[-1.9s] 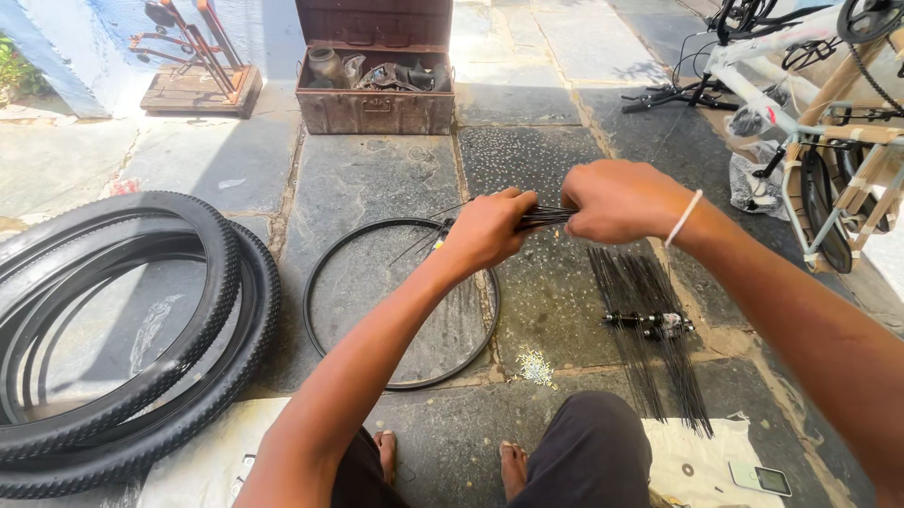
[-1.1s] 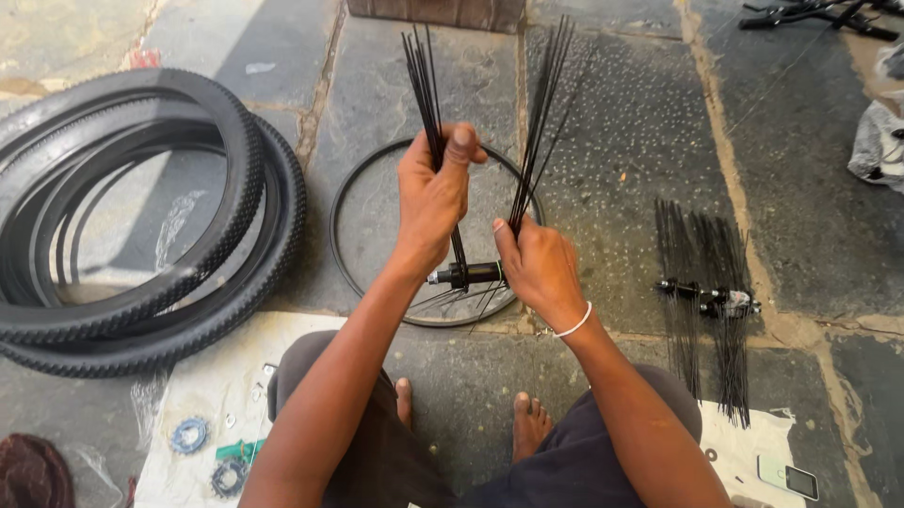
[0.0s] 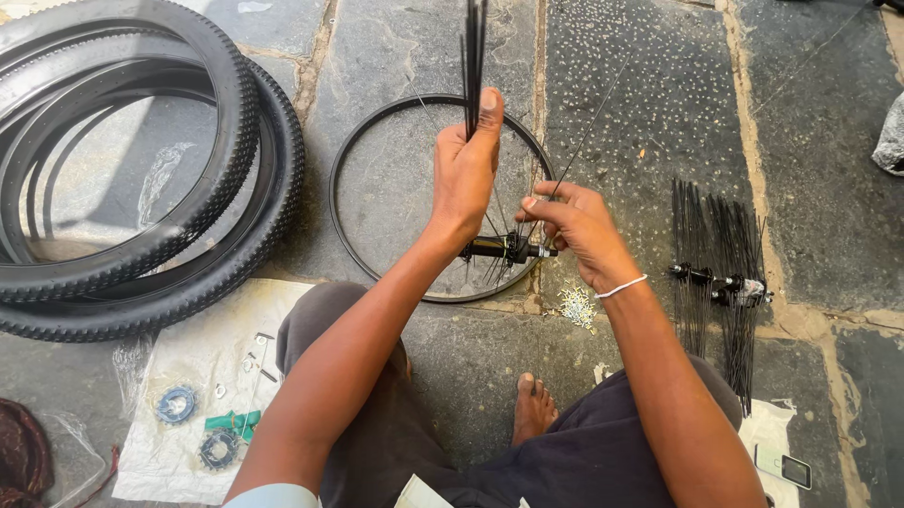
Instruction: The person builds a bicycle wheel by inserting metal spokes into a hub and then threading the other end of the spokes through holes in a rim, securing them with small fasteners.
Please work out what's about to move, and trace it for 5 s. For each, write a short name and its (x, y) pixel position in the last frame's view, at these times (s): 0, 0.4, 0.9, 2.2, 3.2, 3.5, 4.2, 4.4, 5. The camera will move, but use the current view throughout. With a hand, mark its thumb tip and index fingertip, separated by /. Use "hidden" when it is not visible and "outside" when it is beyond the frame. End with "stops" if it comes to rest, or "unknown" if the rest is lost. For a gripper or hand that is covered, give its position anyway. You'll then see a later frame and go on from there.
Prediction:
black wheel hub with spokes: (499, 247) (490, 222) (504, 220) (503, 214) (521, 264) (514, 259) (515, 242) (515, 244) (503, 263)
left hand: (488, 97)/(479, 163) (472, 76)/(467, 142) (478, 80)/(470, 148) (489, 97)/(483, 158) (543, 125)/(517, 186) (555, 139)/(522, 189) (522, 103)/(501, 169) (531, 102)/(507, 165) (528, 99)/(514, 161)
right hand: (530, 197)/(530, 188) (584, 206)/(573, 175) (597, 159)/(565, 162) (546, 220)/(535, 205) (531, 200)/(531, 202) (512, 233)/(506, 233) (543, 205)/(533, 208) (542, 214)/(524, 222) (542, 190)/(524, 215)

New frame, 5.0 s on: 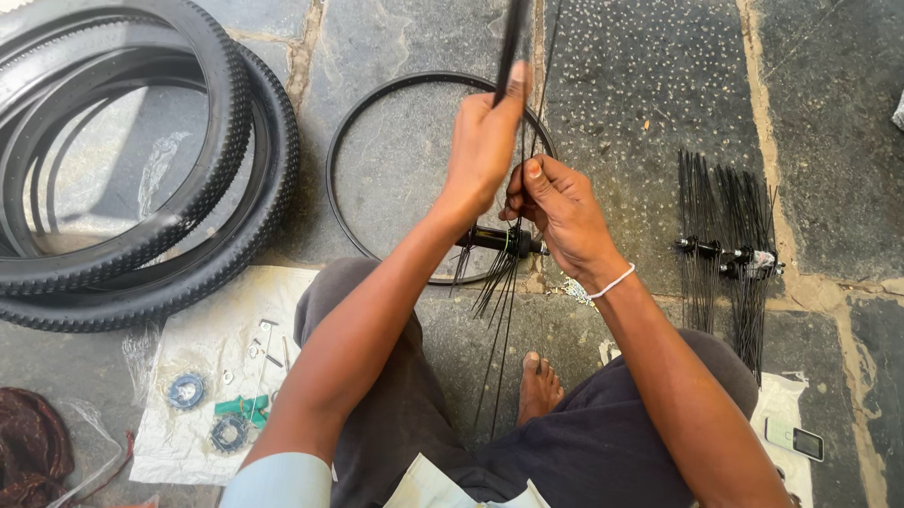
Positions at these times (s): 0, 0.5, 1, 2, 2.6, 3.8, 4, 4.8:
black wheel hub with spokes: (499, 240) (508, 239) (531, 230) (589, 196) (653, 225) (576, 210) (558, 223) (567, 238)
black bicycle rim: (442, 178) (442, 178) (442, 178) (442, 178) (421, 144) (455, 107) (457, 109) (464, 136)
left hand: (518, 66)/(507, 133) (526, 123)/(475, 100) (544, 193)/(537, 184) (396, 59)/(398, 67) (315, 137)/(321, 160) (494, 99)/(464, 102) (504, 101)/(470, 96) (503, 108)/(469, 61)
right hand: (537, 162)/(519, 189) (596, 132)/(566, 179) (639, 127)/(602, 176) (722, 110)/(672, 151) (835, 142)/(760, 186) (659, 117)/(625, 163) (629, 134)/(601, 178) (637, 147)/(609, 193)

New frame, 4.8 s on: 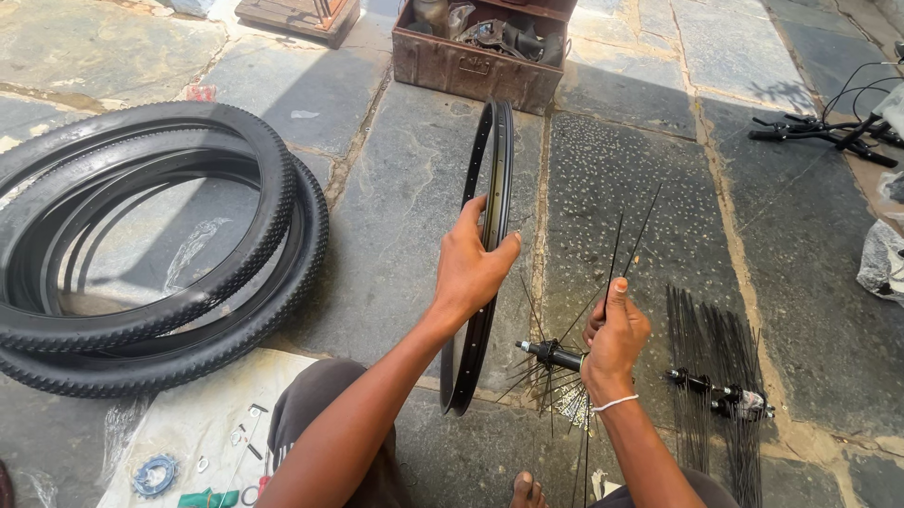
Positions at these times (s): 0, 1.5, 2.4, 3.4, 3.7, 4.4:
black wheel hub with spokes: (562, 357) (510, 359) (528, 357) (516, 390) (545, 376) (544, 337)
black bicycle rim: (477, 257) (472, 295) (497, 335) (510, 340) (520, 342) (520, 327)
left hand: (513, 239)/(487, 198) (516, 283)/(496, 277) (545, 315)/(559, 304) (519, 318)/(516, 357) (537, 359)/(537, 383) (549, 349)/(544, 366)
right hand: (626, 283)/(602, 320) (521, 285)/(513, 318) (565, 301)/(542, 306) (599, 370)/(602, 369) (573, 395)/(574, 387) (563, 389)/(563, 409)

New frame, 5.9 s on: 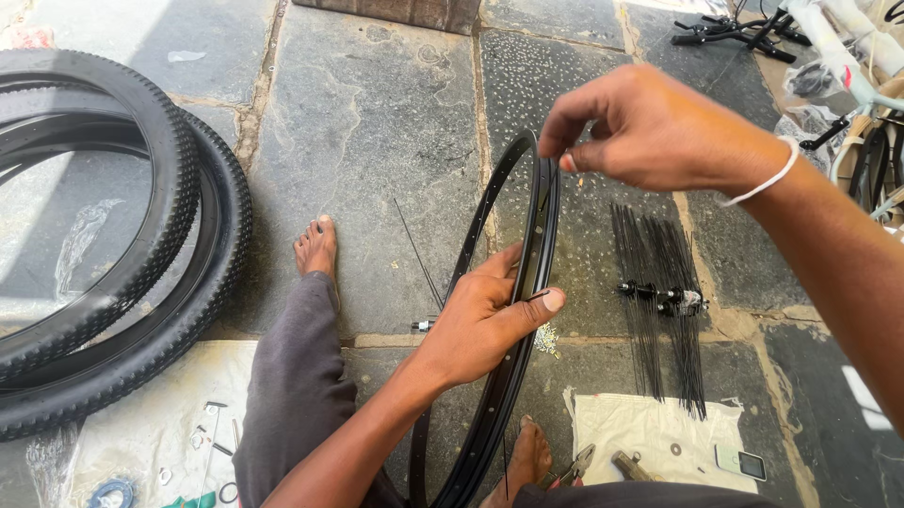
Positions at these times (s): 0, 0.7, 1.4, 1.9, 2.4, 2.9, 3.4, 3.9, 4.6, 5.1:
small silver spoke nipple: (559, 159) (560, 161) (560, 162) (556, 156) (551, 151) (547, 145) (556, 148) (566, 151) (570, 135) (574, 137)
left hand: (555, 302)/(529, 324) (560, 305)/(535, 322) (564, 308)/(538, 328) (568, 309)/(542, 325) (566, 304)/(535, 330) (564, 300)/(529, 325) (567, 305)/(534, 329) (567, 285)/(550, 291) (584, 265)/(564, 284) (591, 265)/(568, 291)
right hand: (562, 169)/(544, 159) (531, 166)/(596, 173) (551, 172)/(583, 173) (540, 168)/(599, 176) (545, 162)/(598, 180) (546, 155)/(577, 161) (543, 150)/(608, 176) (660, 240)/(631, 251) (622, 254)/(601, 247) (597, 267)/(574, 236)

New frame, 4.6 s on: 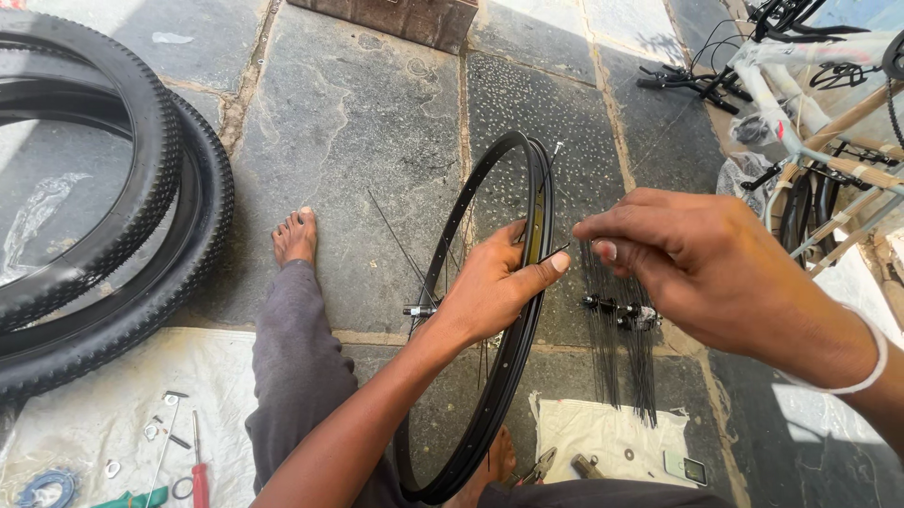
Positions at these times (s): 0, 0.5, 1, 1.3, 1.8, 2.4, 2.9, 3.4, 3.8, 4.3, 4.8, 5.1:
small silver spoke nipple: (559, 145) (562, 148) (564, 148) (563, 150) (565, 152) (564, 155) (563, 160) (553, 159) (545, 159) (536, 158) (558, 165) (548, 161)
small silver spoke nipple: (586, 240) (576, 245) (576, 245) (576, 249) (575, 251) (573, 254) (577, 255) (572, 260) (561, 268) (556, 274) (567, 291) (562, 286)
left hand: (566, 262)/(544, 283) (572, 264)/(546, 290) (571, 265)/(548, 287) (571, 266)/(547, 286) (569, 273)/(551, 285) (567, 273)/(553, 289) (567, 274)/(550, 284) (561, 278)/(534, 300) (558, 283)/(529, 305) (554, 287)/(523, 312) (563, 304)/(534, 320) (560, 297)/(530, 318)
right hand: (604, 249)/(585, 243) (584, 258)/(566, 228) (598, 255)/(567, 230) (590, 259)/(570, 238) (569, 271)/(605, 250) (544, 267)/(591, 253) (564, 155)/(569, 125) (539, 152)/(588, 177) (527, 160)/(581, 173) (525, 172)/(554, 171) (567, 182)/(578, 180) (544, 175)/(574, 187)

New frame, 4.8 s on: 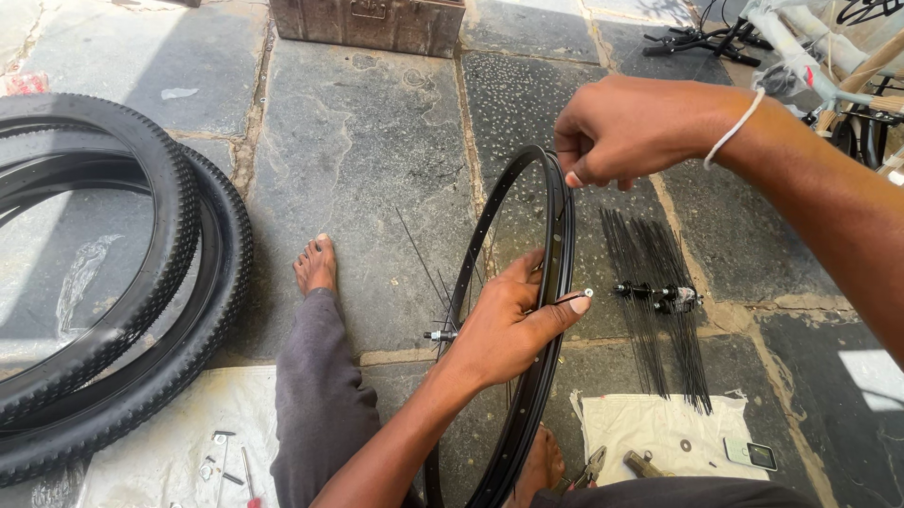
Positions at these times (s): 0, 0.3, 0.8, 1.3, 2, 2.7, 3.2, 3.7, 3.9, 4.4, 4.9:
black wheel hub with spokes: (449, 336) (448, 337) (445, 333) (495, 311) (425, 273) (435, 275) (459, 289) (475, 272) (476, 278) (480, 289) (490, 301)
black bicycle rim: (499, 334) (499, 334) (497, 334) (486, 307) (458, 258) (457, 259) (481, 271) (485, 271) (484, 271) (491, 274) (495, 277)
small silver spoke nipple: (561, 161) (551, 159) (549, 159) (520, 168) hidden hidden hidden hidden hidden hidden hidden
small silver spoke nipple: (588, 292) (581, 287) (575, 284) (498, 254) (444, 159) (448, 163) (478, 187) (486, 190) (488, 191) (498, 190) (504, 189)
left hand: (584, 307)/(558, 325) (580, 301)/(553, 324) (573, 299)/(542, 327) (520, 260)/(511, 275) (447, 329)/(423, 304) (450, 331)/(429, 306) (490, 327)/(471, 268) (492, 331)/(475, 286) (494, 327)/(473, 288) (501, 320)/(474, 284) (503, 324)/(485, 292)
right hand: (573, 177)/(585, 174) (548, 174)/(582, 181) (549, 173)/(580, 179) (485, 334)/(494, 337) (406, 314)/(411, 310) (431, 311)/(432, 314) (467, 283)/(451, 283) (455, 283)/(442, 278) (474, 296)/(469, 293) (457, 329)/(444, 327) (460, 339)/(442, 347)

